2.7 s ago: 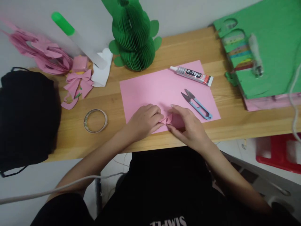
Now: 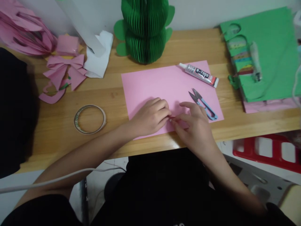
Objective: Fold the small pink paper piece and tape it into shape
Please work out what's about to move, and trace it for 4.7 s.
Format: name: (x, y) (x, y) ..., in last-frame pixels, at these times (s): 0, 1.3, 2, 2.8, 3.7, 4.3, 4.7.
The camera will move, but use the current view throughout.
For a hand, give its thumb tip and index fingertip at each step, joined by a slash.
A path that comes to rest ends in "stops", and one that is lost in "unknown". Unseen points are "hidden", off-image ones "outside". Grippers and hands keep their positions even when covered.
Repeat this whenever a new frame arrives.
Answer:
left hand: (169, 116)/(169, 117) (168, 118)/(167, 121) (170, 118)/(168, 120) (171, 116)/(164, 120) (170, 116)/(164, 122) (168, 121)/(165, 123) (168, 125)/(168, 123)
right hand: (173, 119)/(171, 120) (174, 120)/(170, 119) (178, 125)/(173, 118) (179, 119)/(171, 117) (179, 119)/(171, 117) (179, 120)/(172, 119) (183, 123)/(177, 117)

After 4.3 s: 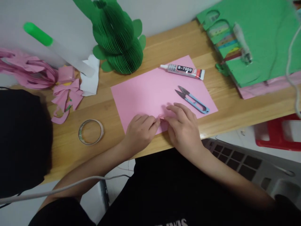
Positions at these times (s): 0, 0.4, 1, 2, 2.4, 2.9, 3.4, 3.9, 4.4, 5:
small folded pink paper piece: (161, 119) (162, 121) (162, 120) (168, 115) hidden hidden hidden hidden hidden hidden
left hand: (157, 122)/(157, 125) (158, 126)/(159, 125) (159, 126)/(161, 121) (139, 108)/(145, 106) unknown
right hand: (168, 120)/(162, 120) (171, 122)/(164, 118) (171, 122)/(168, 114) (172, 107)/(172, 111) unknown

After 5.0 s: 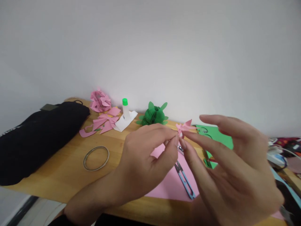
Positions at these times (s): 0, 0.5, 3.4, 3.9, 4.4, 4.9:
small folded pink paper piece: (185, 129) (185, 129) hidden hidden hidden (156, 118)
right hand: (186, 139)/(187, 136) (188, 136)/(185, 135) (113, 128)/(114, 125) (112, 127)/(113, 123) (110, 122)/(113, 120) (168, 112)/(157, 119)

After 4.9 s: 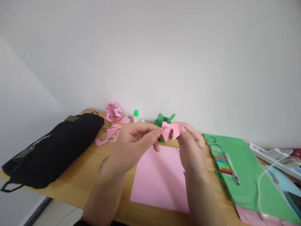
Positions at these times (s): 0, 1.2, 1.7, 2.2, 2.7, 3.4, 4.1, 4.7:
small folded pink paper piece: (171, 131) (181, 145) (184, 143) (185, 145) (189, 143) (190, 138) (198, 134) (191, 135)
left hand: (160, 129)/(167, 142) (180, 136)/(178, 151) (180, 143)/(181, 150) (182, 143)/(184, 153) (187, 149)/(187, 151) (173, 139)/(178, 143) (128, 140)/(127, 136) (139, 129)/(140, 129)
right hand: (180, 125)/(171, 131) (180, 143)/(179, 151) (182, 142)/(182, 147) (184, 142)/(183, 149) (186, 138)/(188, 145) (186, 138)/(189, 142) (191, 134)/(194, 136) (185, 136)/(187, 140)

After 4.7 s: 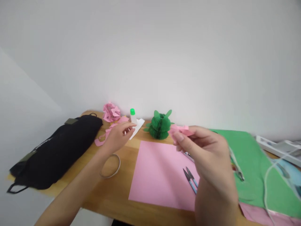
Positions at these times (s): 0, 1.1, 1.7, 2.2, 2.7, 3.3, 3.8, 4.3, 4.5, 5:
small folded pink paper piece: (180, 131) (181, 138) (181, 137) (179, 136) (176, 139) (178, 139) (178, 139) (179, 137) stops
left hand: (135, 128)/(136, 127) (168, 139)/(178, 135) (173, 139)/(182, 138) (174, 137)/(183, 133) (173, 137)/(177, 131) (171, 133)/(176, 131) (171, 133)/(176, 136) (171, 132)/(177, 137) (172, 135)/(179, 138) (173, 135)/(178, 139)
right hand: (174, 133)/(177, 137) (199, 132)/(181, 137) (182, 137)/(180, 139) (179, 139)/(179, 143) (176, 141)/(175, 145) (177, 141)/(176, 144) (177, 140)/(177, 141) (175, 139)/(175, 139) (178, 137)/(177, 137) (176, 141)/(176, 140)

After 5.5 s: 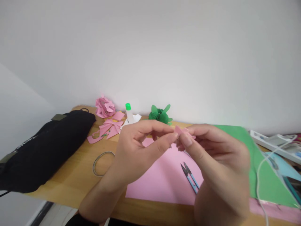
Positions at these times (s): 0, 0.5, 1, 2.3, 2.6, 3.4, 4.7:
small folded pink paper piece: (182, 135) (187, 133) (185, 138) (185, 139) (180, 140) (184, 143) (189, 141)
left hand: (177, 134)/(181, 136) (167, 138)/(191, 136) (177, 136)/(176, 135) (177, 133)/(178, 144) (178, 131)/(179, 147) (184, 133)/(175, 153) (174, 141)/(183, 144)
right hand: (179, 138)/(179, 138) (186, 133)/(182, 134) (179, 138)/(178, 137) (181, 134)/(180, 139) (185, 132)/(180, 126) (183, 133)/(183, 122) (189, 140)/(190, 137)

